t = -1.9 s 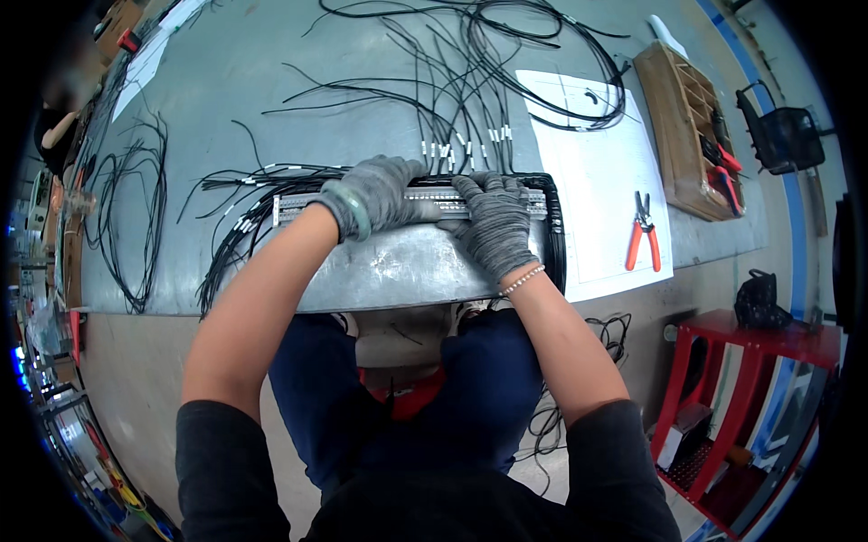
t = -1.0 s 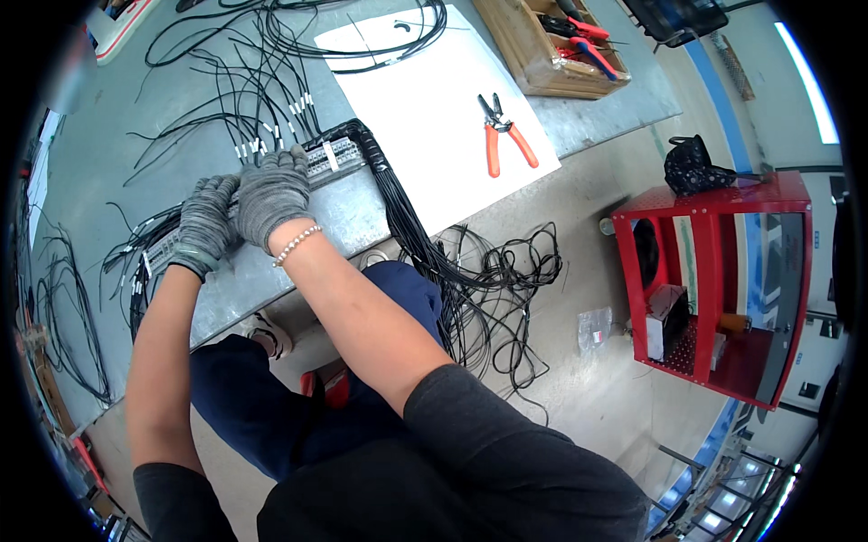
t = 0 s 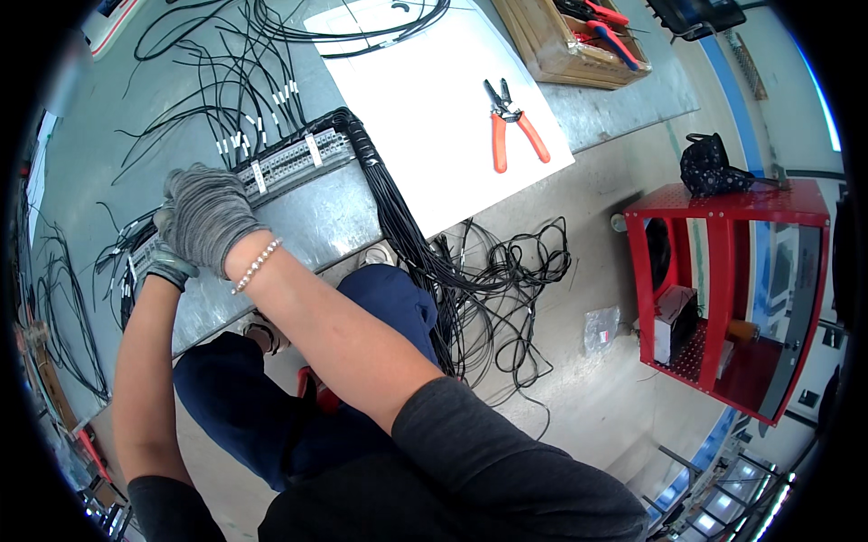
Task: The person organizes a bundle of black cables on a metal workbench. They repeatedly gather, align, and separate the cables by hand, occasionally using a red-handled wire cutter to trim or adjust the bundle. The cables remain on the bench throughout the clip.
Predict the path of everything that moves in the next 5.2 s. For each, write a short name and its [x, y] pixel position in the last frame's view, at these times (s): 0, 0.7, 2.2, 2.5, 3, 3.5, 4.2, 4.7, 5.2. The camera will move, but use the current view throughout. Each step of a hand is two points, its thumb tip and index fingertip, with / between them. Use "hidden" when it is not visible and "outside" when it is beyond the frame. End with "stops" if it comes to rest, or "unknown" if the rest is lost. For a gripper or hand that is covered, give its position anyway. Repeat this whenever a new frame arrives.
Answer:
bundle of black cables with white labels: [141, 230] [138, 232] [136, 232] [144, 230] [142, 232] [142, 239] [148, 238] [162, 232] [159, 244]
thick black cable: [187, 111] [187, 111] [187, 111] [187, 111] [187, 111] [178, 115] [158, 102] [146, 102] [146, 102]
left hand: [188, 202]/[197, 184] [185, 203]/[197, 185] [194, 196]/[206, 183] [210, 198]/[218, 186] [234, 219]/[219, 183] [219, 179]/[226, 166] [64, 138]/[57, 119] [99, 281]/[95, 273] [81, 306]/[82, 299]
right hand: [167, 216]/[182, 196] [159, 218]/[172, 193] [158, 223]/[175, 204] [175, 203]/[194, 186] [225, 184]/[238, 174] [247, 168]/[254, 163] [243, 170]/[250, 163] [250, 162]/[261, 153] [187, 179]/[190, 168]

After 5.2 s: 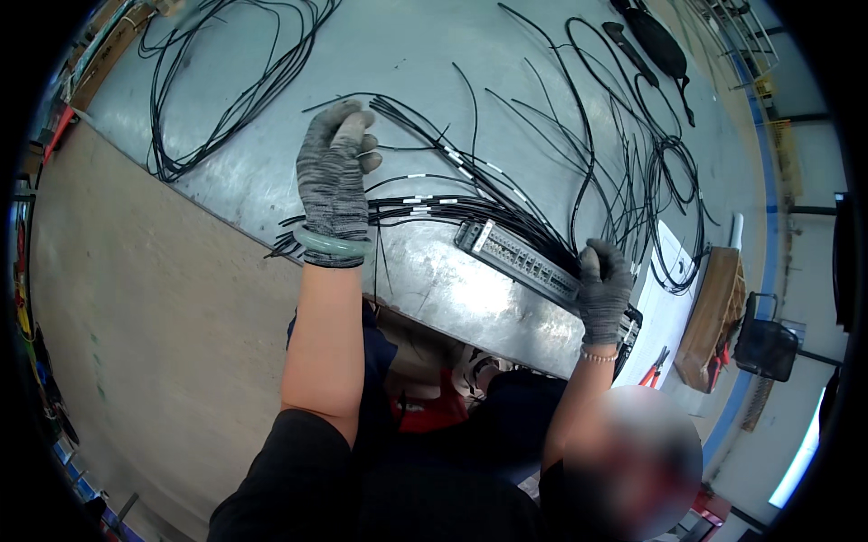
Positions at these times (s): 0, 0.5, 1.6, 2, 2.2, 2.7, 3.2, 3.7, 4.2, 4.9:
bundle of black cables with white labels: [468, 201] [432, 200] [438, 152] [441, 158] stops
left hand: [357, 117]/[356, 108] [395, 189]/[394, 171] [425, 131]/[430, 134] [424, 128]/[424, 139] [429, 128]/[427, 146] [429, 127]/[428, 152] [430, 126]/[423, 150] [430, 124]/[422, 152] [431, 127]/[428, 154] [428, 123]/[432, 141]
right hand: [587, 249]/[590, 241] [476, 205]/[477, 196] [455, 176]/[463, 152] [492, 164]/[503, 154] [492, 185]/[510, 145] [473, 196]/[481, 185] [481, 186]/[485, 176] [483, 190]/[486, 177] [471, 183]/[476, 177] [476, 168]/[478, 166]

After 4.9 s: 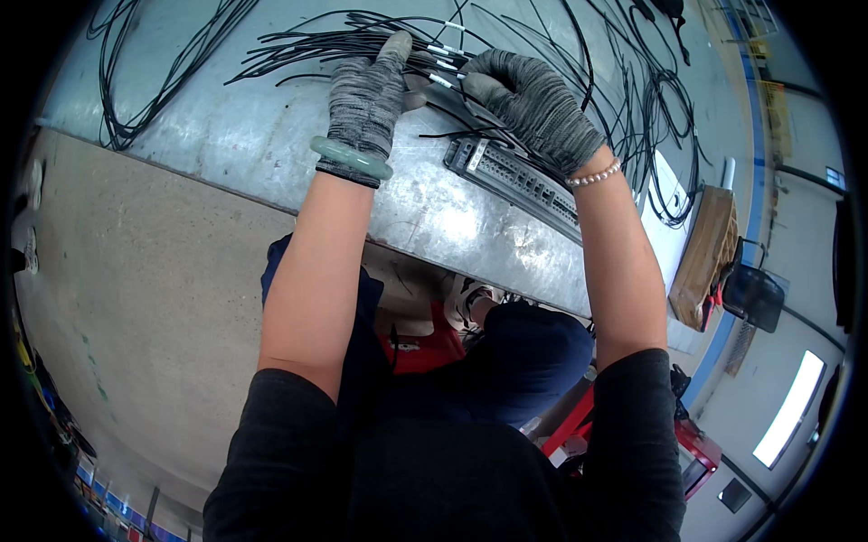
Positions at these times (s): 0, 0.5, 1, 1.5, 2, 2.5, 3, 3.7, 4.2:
bundle of black cables with white labels: [441, 65] [439, 66] [455, 84] [597, 173] [597, 173] [597, 173] [597, 173] [597, 173] [557, 152]
thick black cable with white label: hidden [494, 63] [667, 151] [676, 186] [664, 184] [681, 191] [668, 176] [544, 51] [534, 59]
thin black cable: hidden hidden [669, 151] [675, 187] [669, 200] [683, 200] [690, 205] [670, 198] [650, 161]
left hand: [411, 33]/[415, 54] [391, 33]/[404, 45] [378, 69]/[366, 91] [553, 145]/[570, 113] [599, 178]/[596, 154] [652, 205]/[650, 179] [596, 160]/[582, 144] [558, 107]/[541, 118] [556, 131]/[550, 127]
right hand: [469, 80]/[470, 80] [528, 62]/[517, 81] [679, 150]/[660, 132] [672, 186]/[655, 169] [683, 207]/[662, 184] [692, 198]/[656, 192] [698, 201]/[666, 185] [699, 209]/[672, 183] [603, 173]/[600, 153]

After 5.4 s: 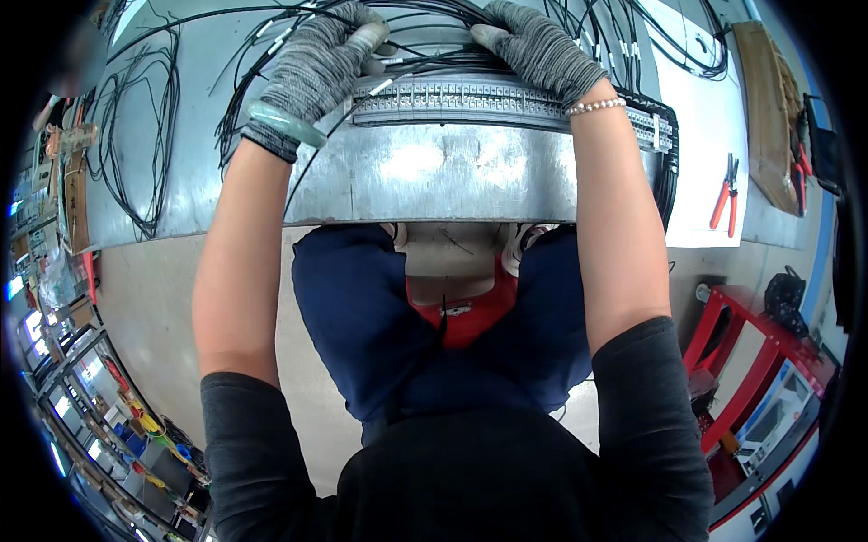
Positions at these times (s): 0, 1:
thick black cable with white label: [278, 9] [260, 67]
right hand: [477, 29]/[484, 27] [487, 14]/[488, 5]

